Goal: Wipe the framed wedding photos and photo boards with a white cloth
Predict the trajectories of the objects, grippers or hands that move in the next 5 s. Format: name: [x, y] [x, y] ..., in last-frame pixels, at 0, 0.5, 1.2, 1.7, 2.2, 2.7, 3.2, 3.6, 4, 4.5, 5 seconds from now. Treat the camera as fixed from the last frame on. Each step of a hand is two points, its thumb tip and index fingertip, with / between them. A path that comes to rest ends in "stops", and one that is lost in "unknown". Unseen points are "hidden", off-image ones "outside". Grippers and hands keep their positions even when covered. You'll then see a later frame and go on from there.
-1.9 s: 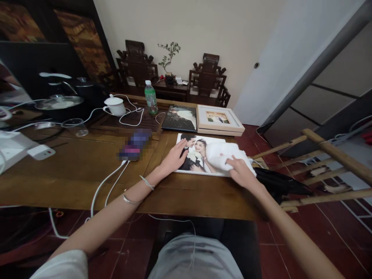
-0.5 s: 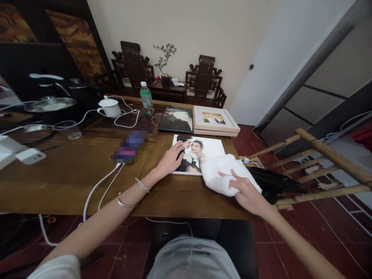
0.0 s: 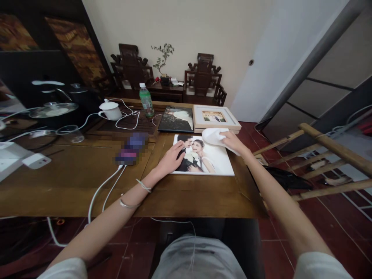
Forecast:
white cloth: [216, 138] [227, 167] [211, 136] [224, 171] [205, 139] [208, 154] [204, 147] [200, 135] [208, 169] [197, 139] [210, 166]
left hand: [185, 153]/[186, 145] [184, 153]/[187, 145] [184, 153]/[187, 146] [185, 153]/[188, 145] [184, 153]/[187, 145] [183, 152]/[187, 145] [180, 151]/[186, 144] [181, 152]/[187, 145] [181, 152]/[187, 145] [182, 146]/[184, 138] [185, 151]/[186, 142]
right hand: [223, 141]/[221, 142] [240, 187]/[227, 187] [219, 138]/[214, 139] [236, 192]/[223, 191] [208, 146]/[201, 147] [212, 170]/[201, 170] [205, 155]/[197, 157] [200, 145]/[193, 145] [218, 185]/[208, 190] [196, 150]/[188, 150] [224, 181]/[214, 186]

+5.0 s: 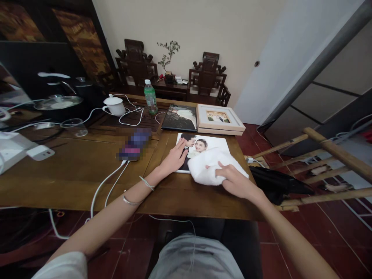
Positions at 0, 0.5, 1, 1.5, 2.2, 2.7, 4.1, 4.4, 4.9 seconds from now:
white cloth: [213, 166] [205, 136] [209, 136] [231, 169] [220, 138] [229, 171] [212, 142] [210, 138] [214, 167]
right hand: [227, 182]/[217, 187] [204, 141]/[196, 142] [212, 139]/[208, 141] [241, 189]/[229, 188] [225, 144]/[221, 145] [241, 192]/[232, 194] [215, 150]/[207, 151] [208, 148]/[200, 147] [225, 185]/[215, 188]

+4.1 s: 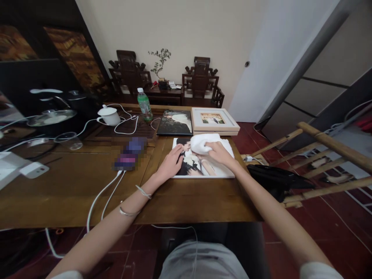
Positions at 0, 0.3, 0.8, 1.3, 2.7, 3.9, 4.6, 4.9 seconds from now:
white cloth: [208, 144] [205, 140] [211, 170] [199, 154] [206, 138] [213, 139] [221, 161] [213, 141]
left hand: [183, 156]/[186, 148] [183, 156]/[186, 148] [181, 155]/[186, 148] [179, 147]/[182, 142] [184, 156]/[186, 148] stops
right hand: [211, 152]/[203, 154] [205, 150]/[196, 150] [223, 187]/[213, 191] [196, 170]/[186, 170] [211, 140]/[207, 142] [218, 143]/[212, 144] [228, 174]/[221, 176] [218, 145]/[214, 148]

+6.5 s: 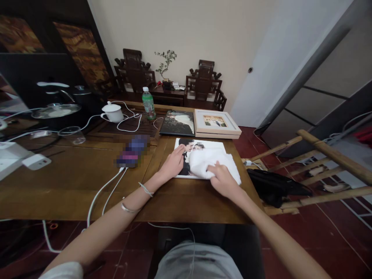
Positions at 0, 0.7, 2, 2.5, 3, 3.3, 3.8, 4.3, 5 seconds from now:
white cloth: [212, 163] [201, 139] [197, 164] [216, 150] [190, 138] [218, 142] [228, 175] [216, 142] [227, 174]
left hand: [183, 156]/[187, 148] [182, 156]/[188, 148] [182, 148]/[186, 145] [186, 156]/[189, 149] stops
right hand: [215, 179]/[205, 179] [200, 144]/[194, 145] [201, 179]/[191, 183] [214, 158]/[208, 158] [190, 142]/[184, 143] [219, 147]/[213, 147] [239, 196]/[223, 193] [221, 148]/[217, 150] [239, 194]/[230, 196]

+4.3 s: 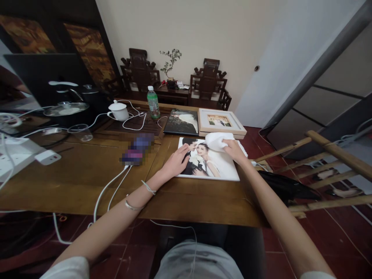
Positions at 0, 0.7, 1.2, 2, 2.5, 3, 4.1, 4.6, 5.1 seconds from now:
white cloth: [220, 142] [231, 175] [222, 146] [230, 171] [219, 141] [230, 163] [220, 152] [218, 167] [210, 138]
right hand: [225, 148]/[221, 150] [243, 195]/[234, 197] [229, 152]/[226, 154] [245, 189]/[236, 192] [227, 145]/[225, 145] [238, 179]/[231, 180] [222, 161]/[216, 163] [225, 181]/[221, 183] [211, 143]/[205, 144]

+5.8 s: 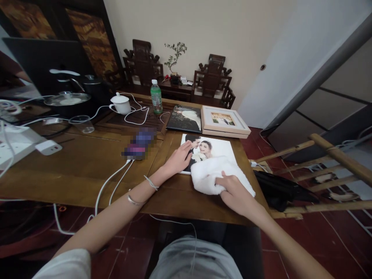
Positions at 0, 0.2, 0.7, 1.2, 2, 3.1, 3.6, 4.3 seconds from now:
white cloth: [217, 174] [215, 160] [206, 150] [223, 156] [206, 137] [226, 147] [230, 155] [215, 140]
left hand: [192, 153]/[196, 145] [192, 153]/[196, 146] [189, 144]/[192, 137] [194, 154]/[199, 145] stops
right hand: [226, 194]/[221, 197] [223, 172]/[221, 174] [204, 164]/[197, 165] [232, 168]/[226, 170] [205, 143]/[198, 142] [232, 156]/[227, 157] [234, 170]/[227, 169] [216, 148]/[210, 148]

